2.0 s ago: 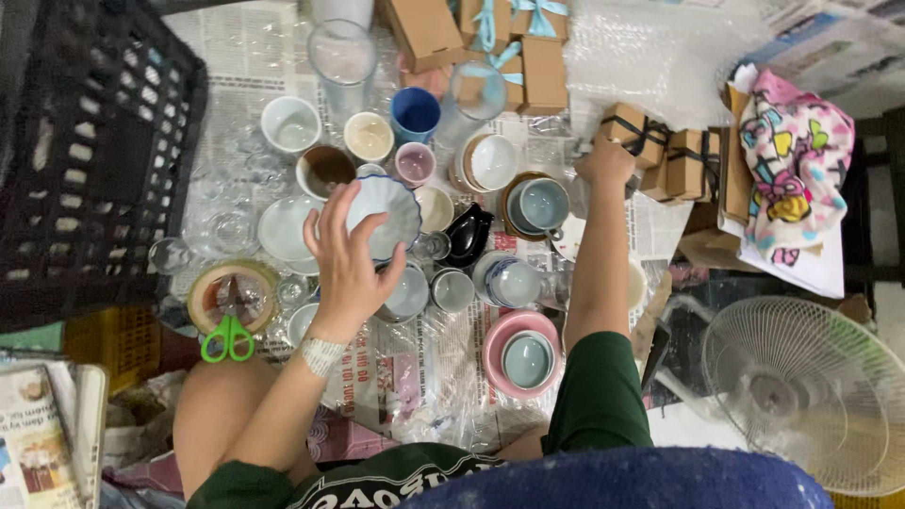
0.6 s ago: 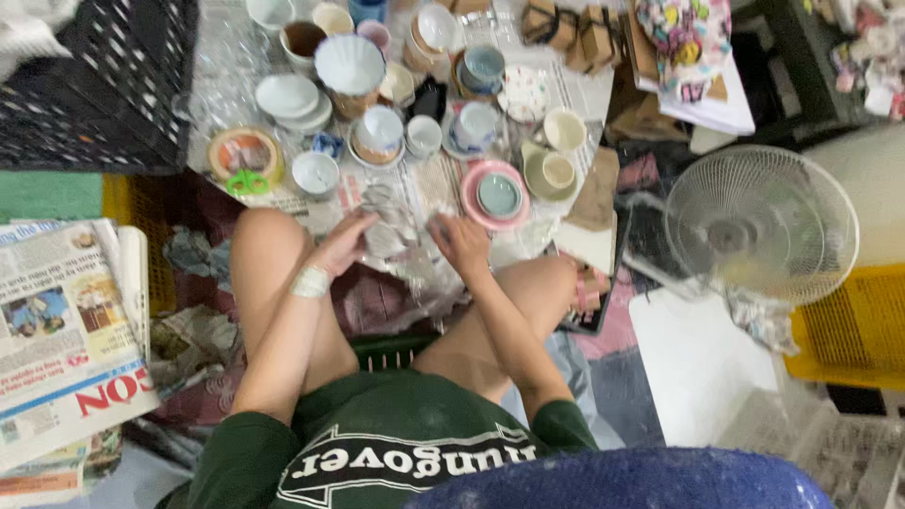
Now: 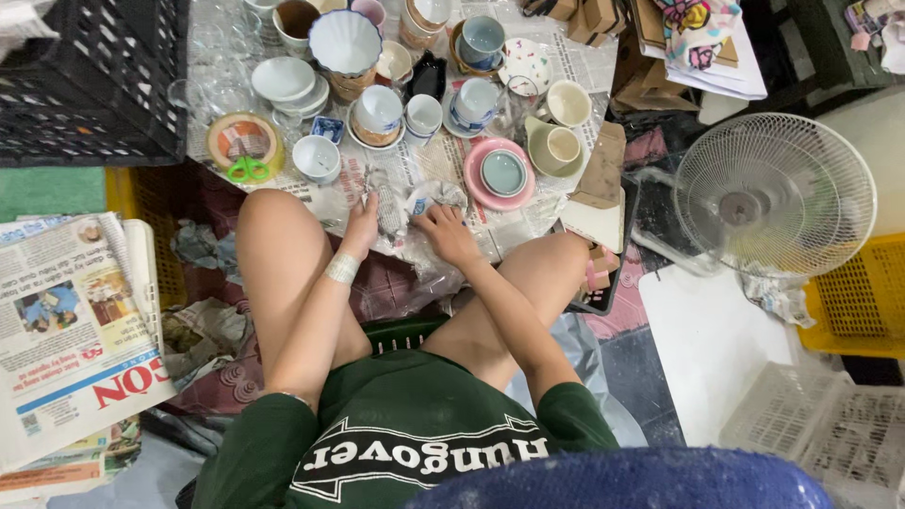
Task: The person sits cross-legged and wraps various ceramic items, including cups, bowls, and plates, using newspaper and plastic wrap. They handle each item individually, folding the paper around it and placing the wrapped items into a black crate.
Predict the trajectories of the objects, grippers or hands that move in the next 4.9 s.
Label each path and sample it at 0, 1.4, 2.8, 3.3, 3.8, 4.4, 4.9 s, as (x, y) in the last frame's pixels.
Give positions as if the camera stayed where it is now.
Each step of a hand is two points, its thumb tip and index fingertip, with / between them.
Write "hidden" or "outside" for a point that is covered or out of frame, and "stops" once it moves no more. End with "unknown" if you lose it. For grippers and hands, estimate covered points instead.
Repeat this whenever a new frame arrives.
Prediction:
large crumpled newspaper sheet: (382, 202) (409, 201) (401, 191) (394, 182) (365, 188) (379, 201) (348, 191)
left hand: (372, 192)/(378, 191) (385, 195)/(398, 191) (315, 186)/(325, 177) (297, 184)/(305, 173) (252, 185)/(263, 169) (265, 190)/(276, 187) (213, 200)/(218, 186)
right hand: (428, 233)/(415, 219) (432, 200)/(440, 189) (499, 178)/(472, 187) (507, 180)/(487, 186) (488, 176)/(483, 177) (511, 183)/(487, 180) (510, 183)/(486, 190)

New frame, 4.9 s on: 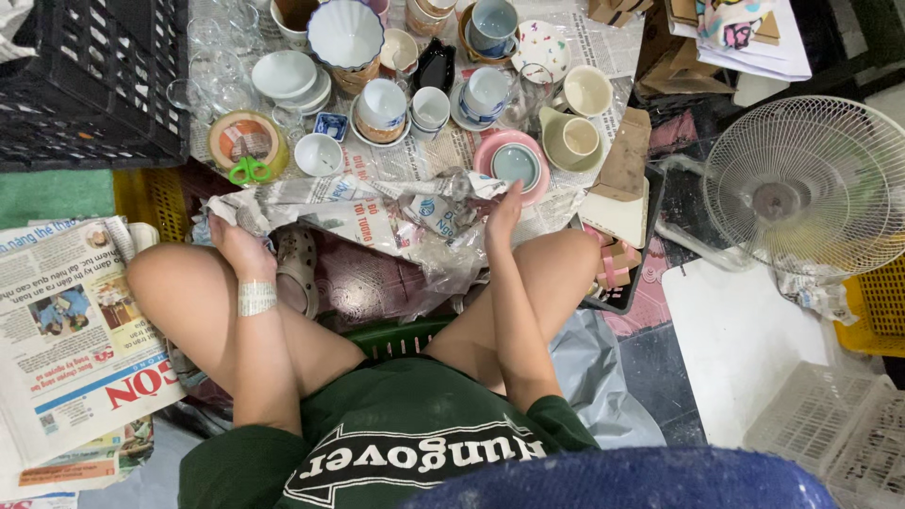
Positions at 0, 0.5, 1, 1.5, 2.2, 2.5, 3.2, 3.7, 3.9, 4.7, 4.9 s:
large crumpled newspaper sheet: (353, 195) (365, 190) (452, 210) (441, 190) (441, 191) (437, 192) (375, 198) outside outside outside outside
small clear glass: hidden (572, 171) (638, 99) (573, 68) (552, 88) (547, 92) (539, 90) (533, 89) stops
left hand: (219, 209)/(223, 194) (297, 186)/(304, 177) (405, 237)/(412, 214) (413, 228)/(410, 203) (408, 228)/(406, 204) (404, 228)/(402, 202) (383, 206)/(372, 172) outside outside (13, 42)/(4, 40) (10, 38)/(1, 31)
right hand: (520, 182)/(495, 189) (589, 176)/(596, 171) (641, 118)/(661, 94) (595, 74)/(592, 55) (576, 89)/(560, 78) (566, 99)/(560, 71) (388, 222)/(396, 196) (254, 177)/(245, 153) (172, 148)/(146, 122) outside/(47, 58) outside/(1, 80)

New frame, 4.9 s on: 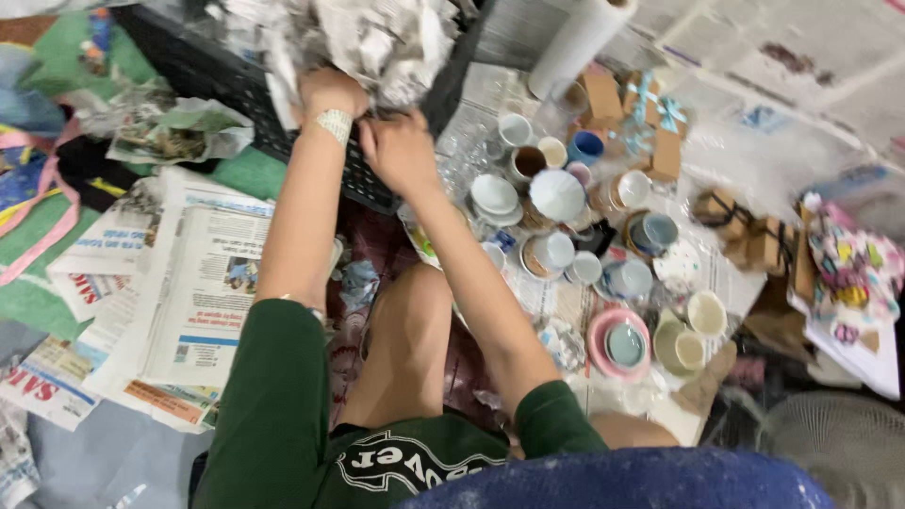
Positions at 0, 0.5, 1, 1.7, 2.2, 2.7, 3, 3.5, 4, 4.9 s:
large crumpled newspaper sheet: (353, 54) (354, 95) hidden hidden hidden hidden hidden hidden hidden hidden
crumpled newspaper wrapper with blue print: (561, 344) (561, 344) (561, 341) (562, 338) (556, 336) (552, 333) (545, 323) (533, 307) (522, 297) (517, 295)
small white dish with red and blue motif: hidden hidden hidden hidden (548, 349) (540, 350) (540, 346) (557, 339) (570, 326) (577, 318)
left hand: (363, 98)/(357, 91) (446, 147)/(441, 120) (534, 352)/(531, 322) (525, 348)/(525, 332) (521, 346)/(522, 327) (520, 343)/(520, 330) (513, 330)/(519, 313) (498, 310)/(506, 299) (478, 291)/(481, 278) (482, 294)/(482, 278)
right hand: (363, 128)/(370, 133) (552, 337)/(567, 315) (542, 364)/(545, 351) (561, 352)/(577, 341) (566, 355)/(585, 346) (559, 352)/(571, 345) (557, 352)/(573, 343) (568, 353)/(588, 336) (567, 342)/(575, 334) (550, 330)/(580, 322)

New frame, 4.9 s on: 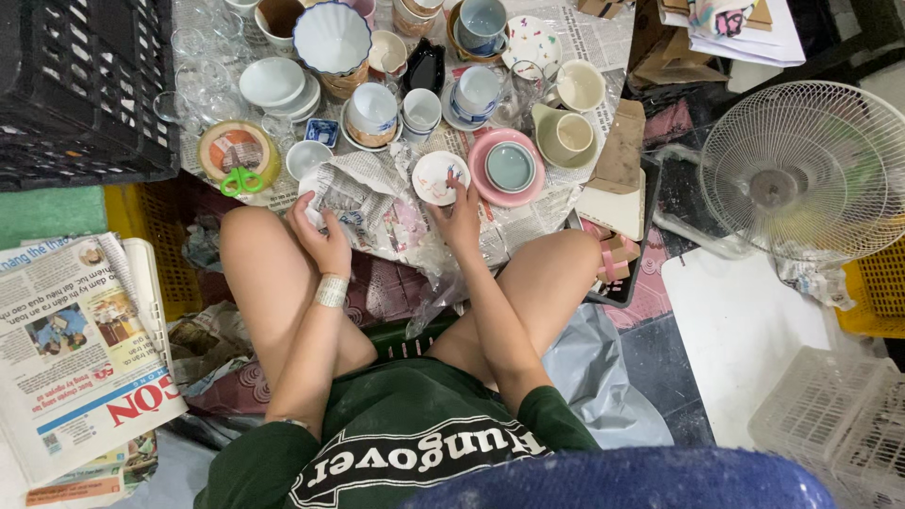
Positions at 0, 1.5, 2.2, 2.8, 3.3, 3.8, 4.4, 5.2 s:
crumpled newspaper wrapper with blue print: (361, 191) (323, 235) outside outside outside hidden hidden hidden
left hand: (325, 211)/(312, 195) (326, 267)/(329, 213) (24, 52)/outside (57, 94)/(60, 105) (82, 99)/outside (101, 110)/(37, 78) (343, 216)/(318, 175) (330, 212)/(315, 201)
right hand: (426, 206)/(451, 180) (340, 227)/(332, 211) (301, 183)/(292, 160) outside/(5, 73) (166, 156)/(127, 106) (473, 208)/(470, 190) (467, 254)/(463, 233) (436, 275)/(435, 252)

